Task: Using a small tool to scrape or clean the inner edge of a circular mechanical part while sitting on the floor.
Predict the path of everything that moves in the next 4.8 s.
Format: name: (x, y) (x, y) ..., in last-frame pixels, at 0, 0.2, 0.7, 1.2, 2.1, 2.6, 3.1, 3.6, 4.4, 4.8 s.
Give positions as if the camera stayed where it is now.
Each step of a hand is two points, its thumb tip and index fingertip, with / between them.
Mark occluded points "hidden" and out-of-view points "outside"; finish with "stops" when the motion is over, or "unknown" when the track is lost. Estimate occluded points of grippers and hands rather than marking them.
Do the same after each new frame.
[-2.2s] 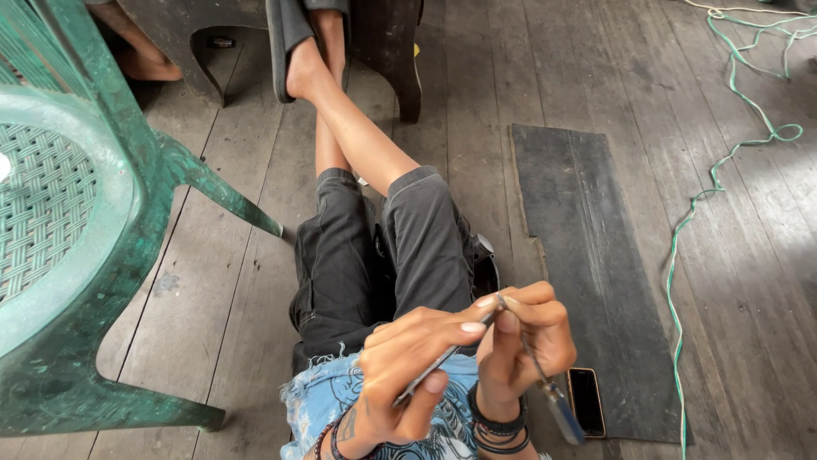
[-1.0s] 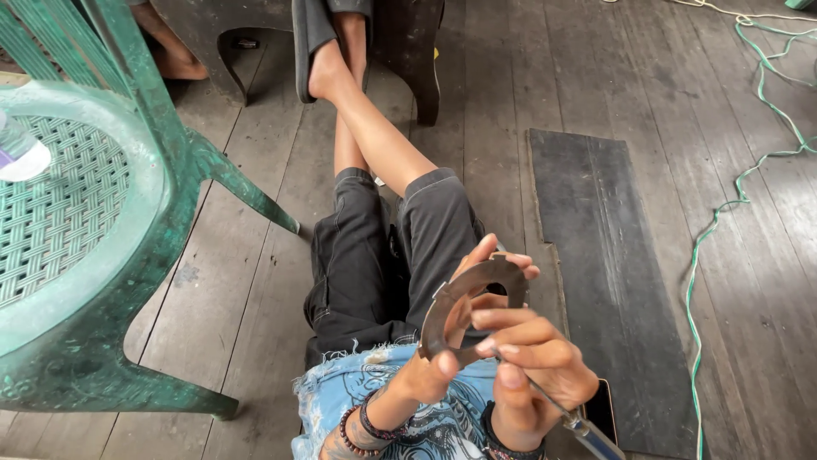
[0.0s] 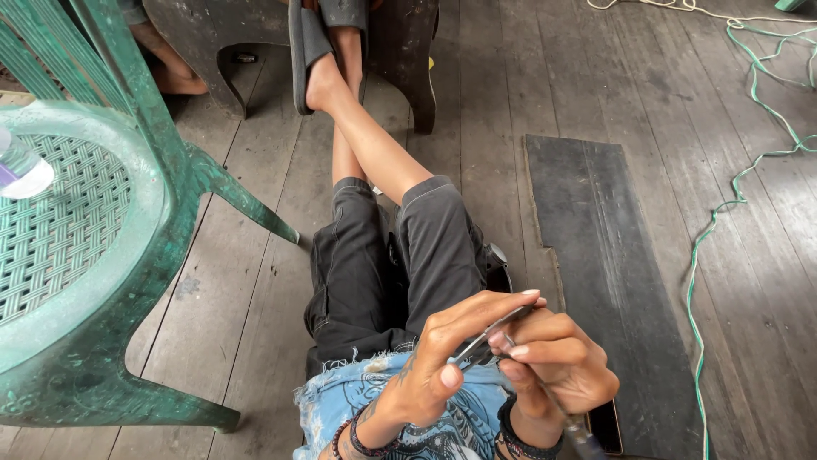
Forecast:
flat metal ring with tabs: (489, 335) (485, 327) (487, 332) (485, 335) (486, 348) (484, 359) (476, 358) (469, 356) (473, 352) (476, 350)
small blue-handled tool: (563, 413) (540, 409) (557, 405) (567, 404) (569, 414) (565, 420) (566, 414) (558, 417) (547, 418) (551, 416)
left hand: (459, 366)/(534, 300) (452, 355)/(524, 287) (457, 366)/(525, 299) (444, 358)/(524, 290) (461, 379)/(528, 315) (471, 388)/(527, 324) (486, 377)/(523, 319) (473, 374)/(511, 313) (468, 358)/(500, 311) (474, 355)/(509, 310)
right hand: (505, 365)/(517, 357) (489, 364)/(501, 342) (502, 359)/(516, 355) (511, 359)/(520, 352) (510, 373)/(520, 372) (514, 376)/(524, 379) (513, 364)/(524, 367) (501, 368)/(513, 374) stops

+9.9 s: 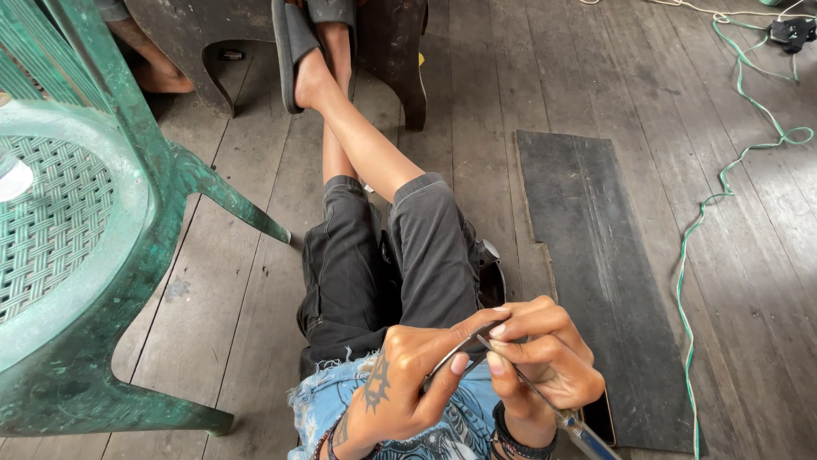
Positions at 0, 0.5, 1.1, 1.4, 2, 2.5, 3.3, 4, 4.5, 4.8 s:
flat metal ring with tabs: (462, 354) (460, 353) (461, 355) (458, 348) (462, 358) (464, 377) (457, 354) (466, 356) stops
small blue-handled tool: (554, 409) (553, 409) (555, 408) (552, 408) (556, 408) (565, 336) (469, 315) (477, 317) stops
smartphone in orange case: (596, 413) (596, 413) (596, 413) (596, 413) (596, 413) (596, 413) (593, 395) (590, 379) (578, 361) (601, 323)
left hand: (467, 359)/(494, 315) (464, 356)/(493, 310) (463, 362)/(493, 315) (464, 351)/(492, 312) (463, 364)/(496, 318) (448, 350)/(500, 350) (443, 325)/(491, 311) (449, 337)/(504, 337) (446, 344)/(502, 340) (447, 344)/(502, 344)
right hand: (491, 361)/(497, 359) (487, 361)/(496, 362) (488, 356)/(496, 358) (483, 356)/(493, 361) (489, 351)/(497, 353) (486, 334)/(507, 356) (573, 362)/(589, 353) (571, 401)/(607, 401) (556, 392)/(578, 384) (553, 403)/(573, 387)

